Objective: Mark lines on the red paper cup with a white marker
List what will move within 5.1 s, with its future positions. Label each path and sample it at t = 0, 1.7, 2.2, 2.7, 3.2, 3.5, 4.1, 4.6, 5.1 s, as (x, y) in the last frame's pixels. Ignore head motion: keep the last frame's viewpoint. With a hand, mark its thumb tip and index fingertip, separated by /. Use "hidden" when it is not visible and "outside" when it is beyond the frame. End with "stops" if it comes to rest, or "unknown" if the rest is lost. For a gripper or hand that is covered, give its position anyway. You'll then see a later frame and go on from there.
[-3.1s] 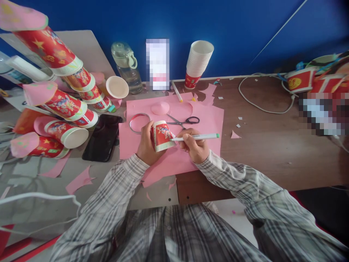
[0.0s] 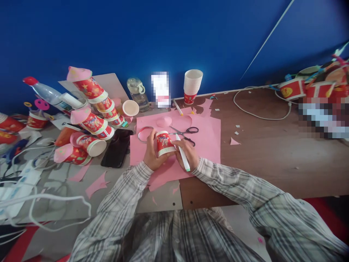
white marker with green end: (184, 157) hidden (191, 138) (191, 138) (191, 137) (191, 137) (190, 136) (190, 141) (189, 142)

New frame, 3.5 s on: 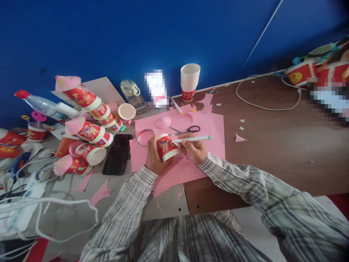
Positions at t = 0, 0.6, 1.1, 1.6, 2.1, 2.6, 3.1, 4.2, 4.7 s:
right hand: (184, 140)/(180, 139) (185, 138)/(179, 138) (183, 146)/(178, 146) (181, 147)/(177, 149) (182, 144)/(179, 147) (182, 148)/(179, 151) (184, 142)/(181, 147) stops

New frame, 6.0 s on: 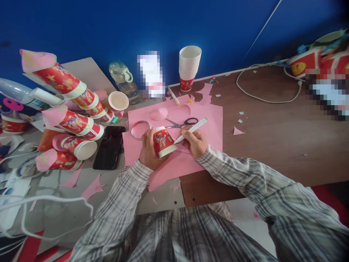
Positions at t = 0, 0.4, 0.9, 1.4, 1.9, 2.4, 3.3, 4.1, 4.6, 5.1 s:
white marker with green end: (191, 130) (190, 132) (191, 131) (190, 131) (190, 130) (192, 139) (182, 153) (190, 140) stops
right hand: (183, 132)/(181, 138) (183, 133)/(182, 139) (183, 131)/(182, 138) (183, 131)/(183, 137) (183, 131)/(183, 137) (181, 139)/(178, 129) (176, 147)/(168, 140) (186, 138)/(174, 135) (181, 137)/(174, 135) (181, 136)/(174, 136)

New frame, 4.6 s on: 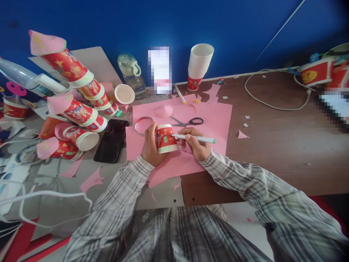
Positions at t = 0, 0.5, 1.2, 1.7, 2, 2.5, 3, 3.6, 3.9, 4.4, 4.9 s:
right hand: (187, 135)/(180, 133) (187, 135)/(179, 134) (186, 140)/(181, 144) (186, 135)/(182, 134) (185, 135)/(181, 134) (183, 135)/(179, 133) (183, 137)/(180, 135) (184, 139)/(181, 138) (185, 134)/(182, 133) (186, 135)/(183, 134) (189, 134)/(186, 134)

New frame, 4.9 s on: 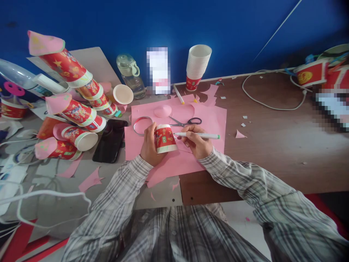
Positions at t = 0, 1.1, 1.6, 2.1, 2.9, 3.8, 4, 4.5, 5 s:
white marker with green end: (197, 135) (195, 145) (196, 142) (194, 144) (197, 142) (198, 145) (198, 147) (197, 142) (199, 144)
right hand: (187, 134)/(184, 133) (182, 144)/(178, 142) (184, 140)/(181, 141) (182, 142)/(178, 141) (185, 141)/(182, 142) (186, 142)/(183, 144) (185, 145)/(183, 146) (187, 139)/(184, 141) (187, 141)/(185, 143)

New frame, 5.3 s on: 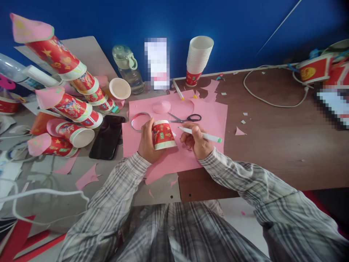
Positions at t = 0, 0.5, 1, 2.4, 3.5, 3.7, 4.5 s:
white marker with green end: (201, 135) (188, 147) (189, 150) hidden (198, 133) stops
right hand: (194, 127)/(183, 126) (178, 146)/(176, 131) (180, 144)/(175, 134) unknown

